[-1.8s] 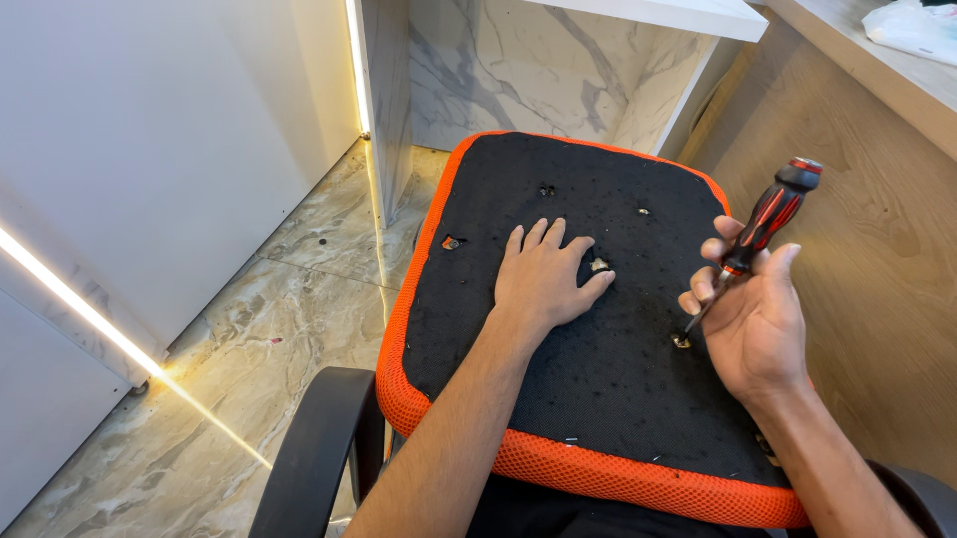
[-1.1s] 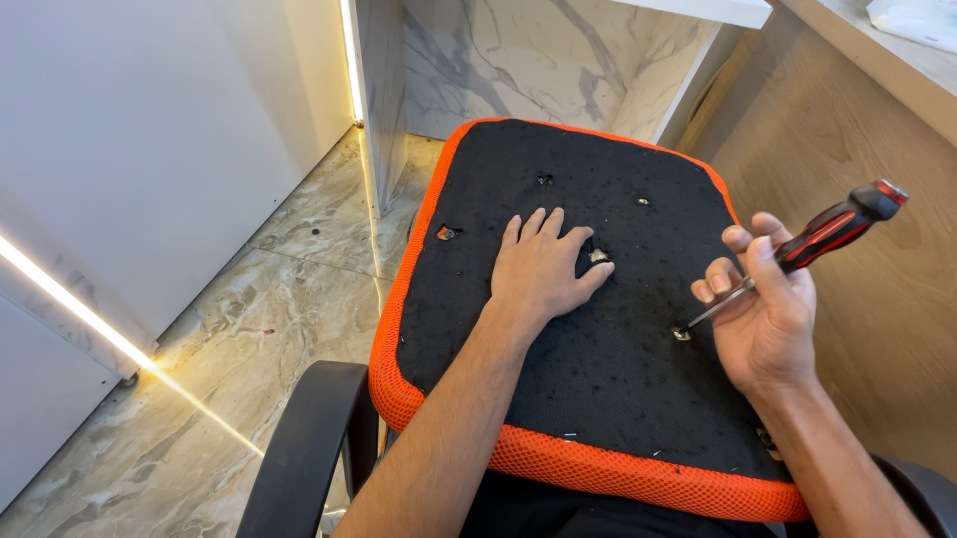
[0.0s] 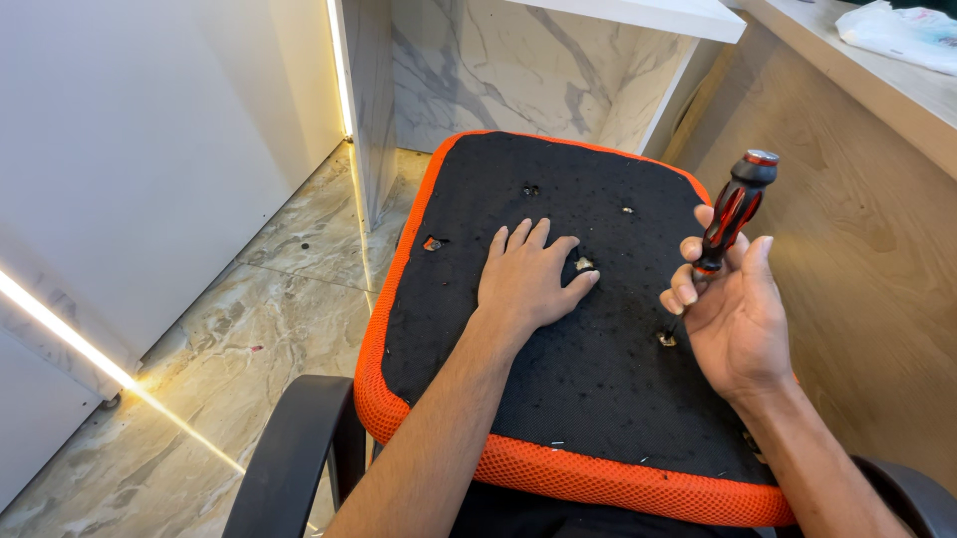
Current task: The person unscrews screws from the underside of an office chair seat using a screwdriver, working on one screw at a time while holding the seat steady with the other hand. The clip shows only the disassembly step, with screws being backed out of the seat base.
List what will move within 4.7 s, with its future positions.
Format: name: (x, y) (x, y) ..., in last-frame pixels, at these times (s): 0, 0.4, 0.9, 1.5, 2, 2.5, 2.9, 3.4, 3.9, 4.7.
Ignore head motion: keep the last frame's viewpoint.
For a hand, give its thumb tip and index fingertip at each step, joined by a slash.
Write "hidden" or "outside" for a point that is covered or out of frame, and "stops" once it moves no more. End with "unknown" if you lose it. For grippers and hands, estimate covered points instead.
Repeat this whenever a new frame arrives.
red and black screwdriver: (719, 241) (760, 252) (745, 244) (744, 243) (742, 246) (751, 245) (743, 242) (772, 256) (750, 246) (765, 256)
right hand: (767, 238)/(706, 223) (794, 238)/(729, 222) (785, 240)/(719, 227) (779, 231)/(725, 224) (755, 238)/(730, 242) (756, 234)/(735, 241) (755, 235)/(727, 227) (765, 239)/(740, 235) (776, 235)/(730, 231) (763, 236)/(734, 232)

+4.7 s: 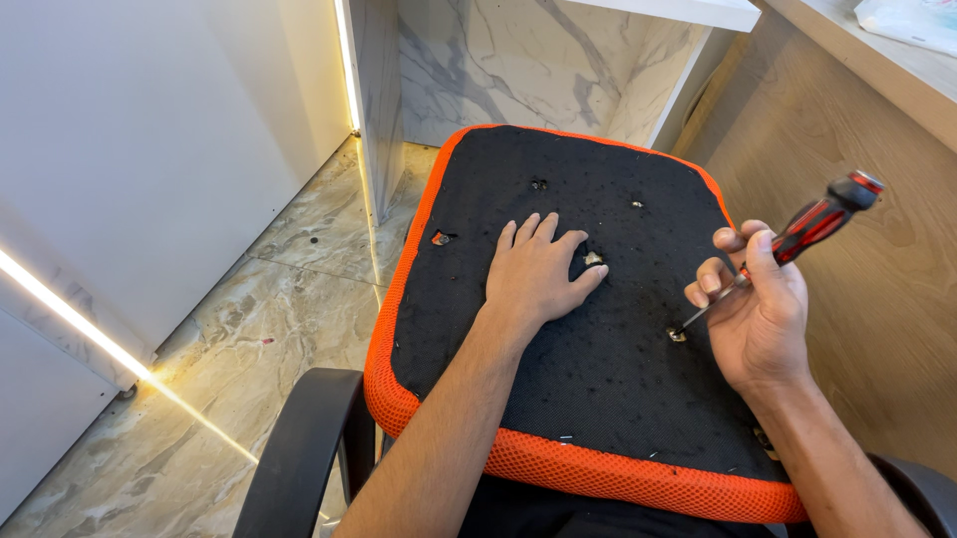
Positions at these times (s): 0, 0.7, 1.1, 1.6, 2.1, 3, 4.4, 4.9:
red and black screwdriver: (778, 253) (756, 241) (753, 240) (759, 240) (774, 245) (760, 241) (771, 248) (760, 245)
right hand: (777, 232)/(747, 228) (793, 229)/(741, 220) (795, 231)/(735, 227) (804, 228)/(740, 223) (776, 234)/(757, 234) (807, 234)/(749, 222) (801, 241)/(739, 225) (812, 240)/(735, 226)

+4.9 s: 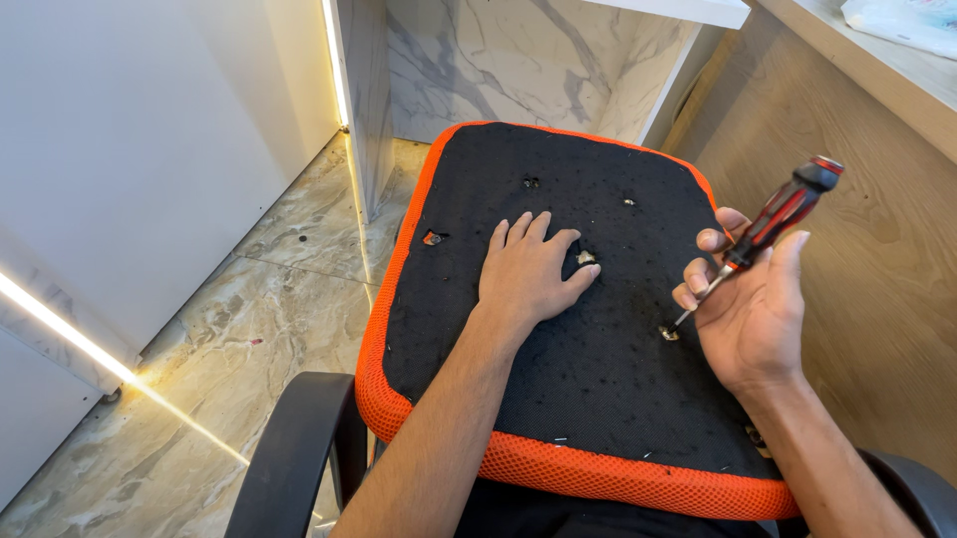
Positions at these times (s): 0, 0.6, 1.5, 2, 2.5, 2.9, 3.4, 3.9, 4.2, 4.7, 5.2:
red and black screwdriver: (752, 242) (742, 239) (741, 238) (772, 251) (754, 242) (745, 240) (774, 257) (759, 246) (762, 246) (753, 239) (743, 236)
left hand: (593, 271)/(572, 234) (593, 272)/(572, 234) (621, 302)/(605, 264) (622, 306)/(608, 266) outside/(706, 366) (664, 514)/(713, 374) (688, 394)/(675, 311) (701, 345)/(671, 329) (691, 339)/(669, 323) (687, 338)/(671, 322) (682, 337)/(666, 324)
right hand: (803, 237)/(727, 224) (777, 233)/(723, 227) (776, 231)/(726, 224) (760, 230)/(741, 234) (802, 232)/(748, 218) (777, 228)/(740, 215) (807, 240)/(754, 228) (803, 239)/(739, 225) (778, 231)/(748, 236) (774, 237)/(739, 231) (797, 238)/(715, 222)

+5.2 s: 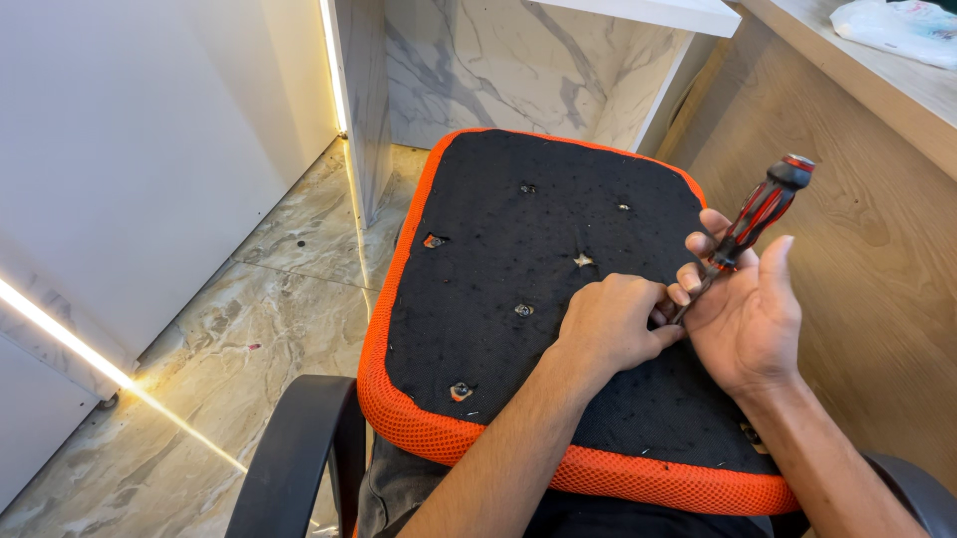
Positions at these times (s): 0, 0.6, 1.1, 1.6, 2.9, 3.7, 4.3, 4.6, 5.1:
left hand: (679, 339)/(663, 326) (678, 342)/(666, 307) (643, 312)/(624, 258) (652, 309)/(605, 255) stops
right hand: (791, 241)/(711, 225) (753, 237)/(728, 226) (770, 234)/(735, 228) (786, 239)/(703, 222) (785, 238)/(707, 229) (770, 240)/(724, 225) (777, 234)/(720, 231) (793, 237)/(722, 222) (779, 236)/(712, 218)

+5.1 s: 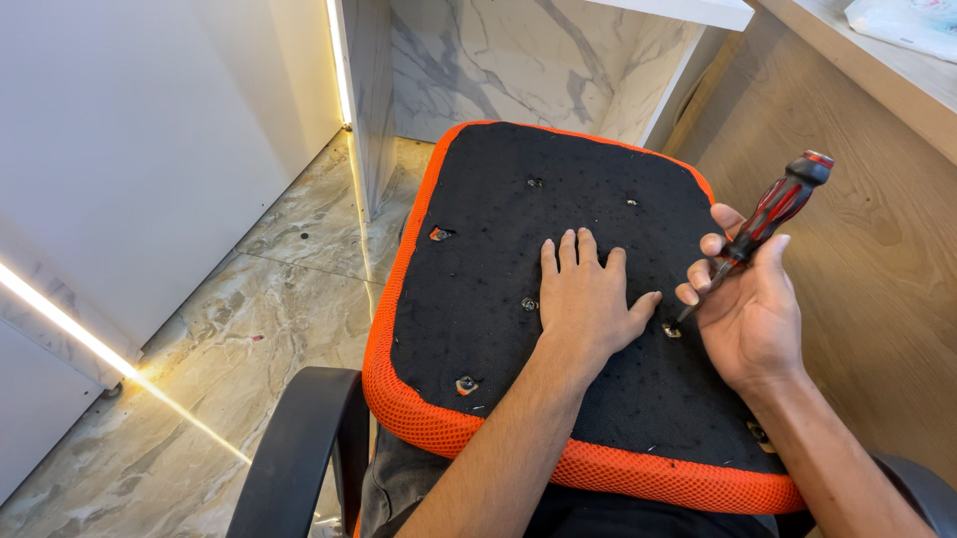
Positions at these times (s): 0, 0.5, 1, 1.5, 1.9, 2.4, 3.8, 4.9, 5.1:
red and black screwdriver: (749, 238) (738, 238) (748, 239) (752, 241) (751, 239) (750, 239) (761, 243) (756, 242) (780, 255)
right hand: (786, 234)/(719, 215) (769, 234)/(717, 226) (792, 230)/(721, 224) (791, 227)/(733, 234) (788, 229)/(730, 223) (788, 233)/(730, 224) (781, 234)/(749, 237) (789, 237)/(733, 227) (769, 236)/(749, 243)

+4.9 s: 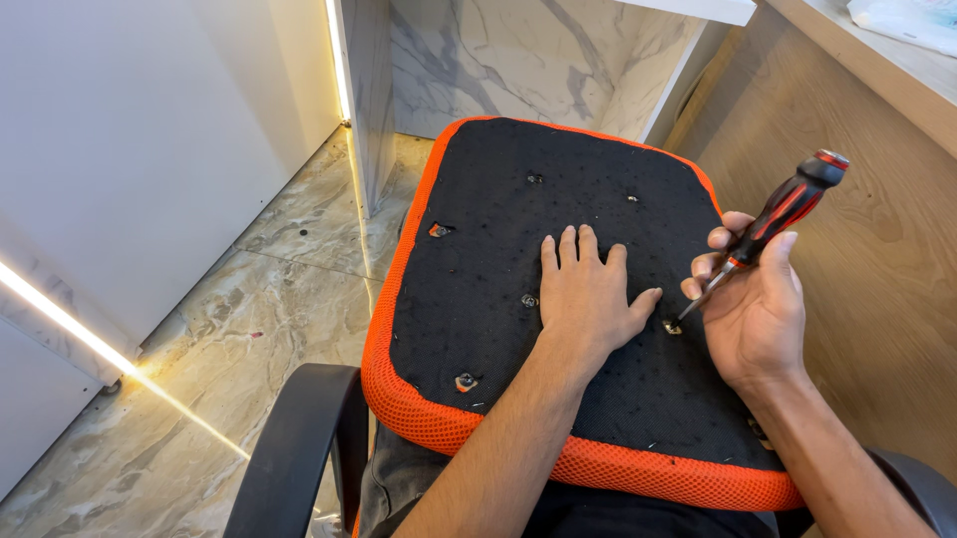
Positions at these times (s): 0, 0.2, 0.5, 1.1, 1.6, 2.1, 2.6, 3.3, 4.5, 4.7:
red and black screwdriver: (758, 239) (782, 252) (758, 240) (758, 239) (746, 235) (753, 235) (764, 241) (744, 236) (780, 250) (748, 235)
right hand: (792, 234)/(735, 224) (772, 232)/(751, 240) (797, 232)/(733, 218) (800, 227)/(729, 218) (781, 226)/(725, 214) (764, 231)/(737, 226) (762, 232)/(732, 225) (782, 230)/(721, 219) (780, 236)/(752, 227) (811, 233)/(732, 212)

